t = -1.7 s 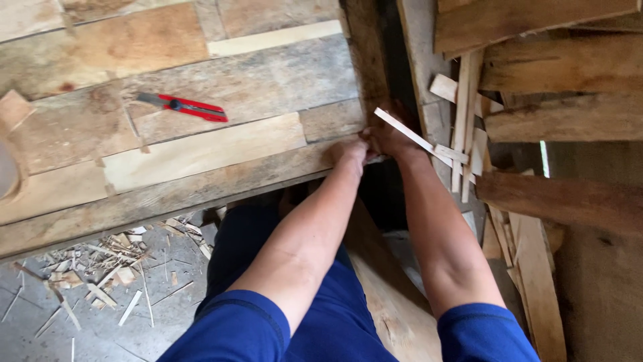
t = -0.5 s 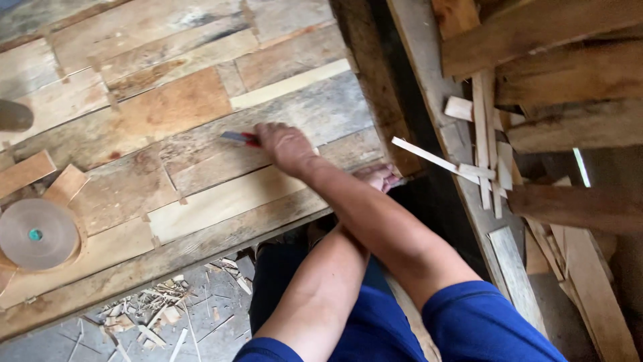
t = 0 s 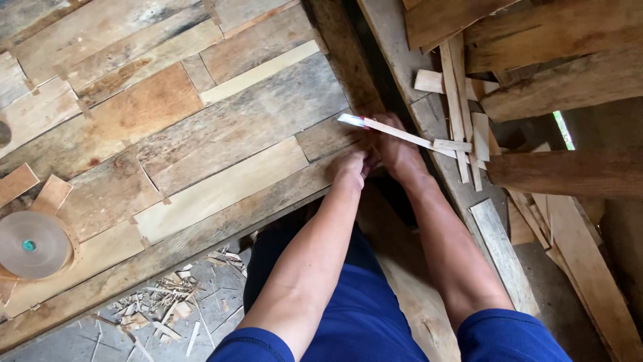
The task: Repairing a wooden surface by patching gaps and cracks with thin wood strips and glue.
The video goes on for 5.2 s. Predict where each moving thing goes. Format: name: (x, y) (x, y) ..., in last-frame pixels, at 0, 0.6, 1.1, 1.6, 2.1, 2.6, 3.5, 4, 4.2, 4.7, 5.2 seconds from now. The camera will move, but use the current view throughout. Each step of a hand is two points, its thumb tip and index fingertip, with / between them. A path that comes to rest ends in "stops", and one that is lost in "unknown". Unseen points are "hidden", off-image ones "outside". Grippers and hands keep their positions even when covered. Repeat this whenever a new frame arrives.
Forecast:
red utility knife: (368, 124) (388, 137) (388, 139) (385, 144) (291, 162) (248, 172) stops
short piece of brown tape: hidden (372, 151) (370, 149) (363, 151) (263, 154) (203, 184) (267, 182) (288, 195) (288, 188) (297, 179) (303, 178)
left hand: (366, 148)/(368, 145) (368, 146)/(370, 144) (367, 144)/(370, 144) (361, 147)/(364, 146) (252, 145)/(253, 142) (193, 182)/(189, 178) (249, 168)/(261, 173) (287, 203)/(287, 196) (291, 193)/(282, 183) (302, 173)/(302, 175) (307, 181)/(295, 186)
right hand: (381, 132)/(375, 117) (404, 142)/(407, 128) (405, 142)/(400, 130) (409, 151)/(407, 135) (301, 171)/(298, 163) (298, 170)/(301, 141) (328, 183)/(324, 176) (290, 200)/(290, 195) (293, 192)/(294, 191) (294, 174)/(293, 173) (296, 171)/(296, 167)

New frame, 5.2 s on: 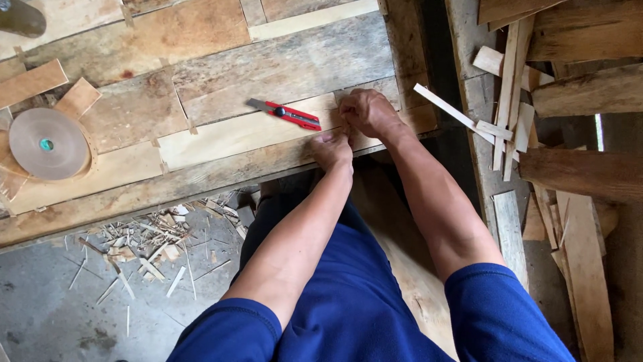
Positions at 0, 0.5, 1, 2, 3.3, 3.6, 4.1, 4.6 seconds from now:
left hand: (344, 134)/(331, 137) (343, 132)/(329, 137) (343, 132)/(328, 137) (344, 134)/(329, 138) (316, 133)/(326, 138) (313, 129)/(328, 137) (291, 145)/(280, 149) (266, 165)/(232, 125)
right hand: (343, 116)/(342, 113) (342, 113)/(343, 111) (340, 115)/(342, 111) (343, 119)/(356, 107) (327, 118)/(350, 104) (338, 137)/(346, 108) (359, 134)/(399, 105) (360, 140)/(402, 119)

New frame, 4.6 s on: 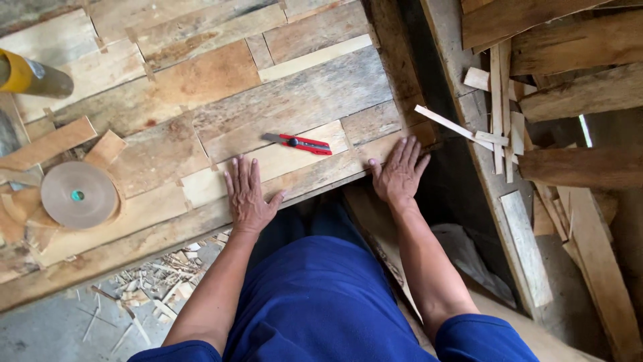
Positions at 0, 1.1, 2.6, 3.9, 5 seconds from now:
red utility knife: (299, 144) (299, 144) (146, 185) (39, 203) (24, 211)
long strip of perforated brown tape: hidden hidden hidden (53, 249) (39, 246)
left hand: (285, 192)/(252, 159) (239, 213)/(211, 179) (65, 242)/(52, 237) (51, 230)/(39, 201) (42, 222)/(31, 190)
right hand: (368, 159)/(404, 137) (367, 144)/(400, 132) (129, 196)/(132, 188) (29, 217)/(21, 200) (38, 207)/(37, 211)

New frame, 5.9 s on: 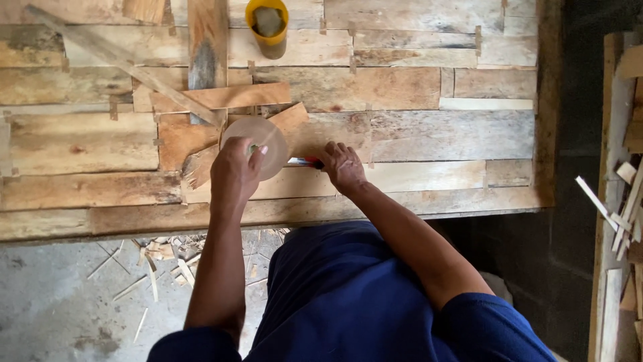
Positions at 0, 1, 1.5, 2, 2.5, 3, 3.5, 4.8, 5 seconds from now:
long strip of perforated brown tape: hidden (281, 167) (290, 162) (298, 115) (284, 114) (264, 57) (248, 4) outside outside
left hand: (259, 149)/(249, 141) (212, 134)/(261, 92) (210, 135)/(217, 71) (304, 126)/(302, 128) (269, 103)/(267, 105) (239, 47)/(238, 43) (259, 21)/(227, 28) (270, 24)/(238, 36) (250, 28)/(239, 32)
right hand: (323, 170)/(320, 155) (292, 160)/(276, 163) (303, 158)/(301, 163) (310, 124)/(306, 130) (291, 129)/(304, 111) (292, 56)/(287, 55) (279, 29)/(289, 23) outside (291, 1)/outside

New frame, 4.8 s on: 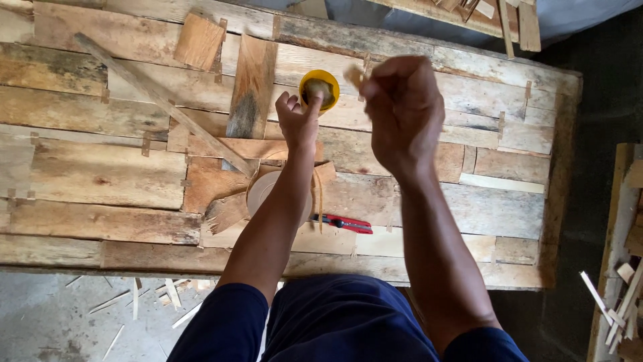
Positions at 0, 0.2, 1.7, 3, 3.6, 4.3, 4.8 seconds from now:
long strip of perforated brown tape: (355, 77) (313, 60) (324, 98) (306, 93) (340, 36) (313, 90) (311, 95)
left hand: (321, 93)/(284, 93) (302, 95)/(286, 90) (276, 86)/(311, 95) (282, 88)/(282, 89) (327, 27)/(325, 25) (293, 95)/(280, 92) (285, 99)/(273, 98)
right hand: (365, 77)/(373, 78) (351, 86)/(350, 81) (357, 96)/(356, 85) (312, 129)/(315, 84) (329, 135)/(349, 100) (326, 131)/(316, 88) (338, 131)/(323, 80)

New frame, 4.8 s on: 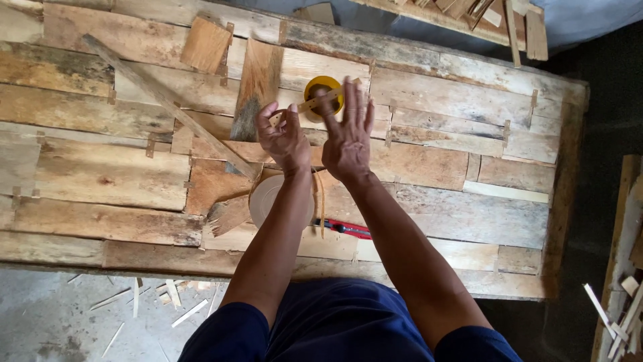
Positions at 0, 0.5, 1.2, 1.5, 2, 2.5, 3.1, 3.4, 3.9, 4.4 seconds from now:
red utility knife: (343, 228) (343, 228) (342, 247) (354, 246) (362, 260) (247, 259) (205, 255) (116, 233) outside outside
roll of brown paper tape: (279, 204) (279, 204) (279, 204) (279, 204) (279, 204) (286, 208) (267, 206) (197, 172) outside outside
long strip of perforated brown tape: (318, 102) (287, 122) (215, 361) outside outside outside outside outside outside outside
left hand: (291, 104)/(280, 103) (252, 138)/(235, 136) (207, 361)/outside outside outside outside outside outside outside outside
right hand: (343, 137)/(330, 86) (356, 131)/(334, 88) (344, 246)/(346, 225) (363, 240)/(360, 227) (355, 252)/(356, 229) (257, 255)/(267, 216) (226, 251)/(237, 228) (159, 223)/(161, 191) outside outside

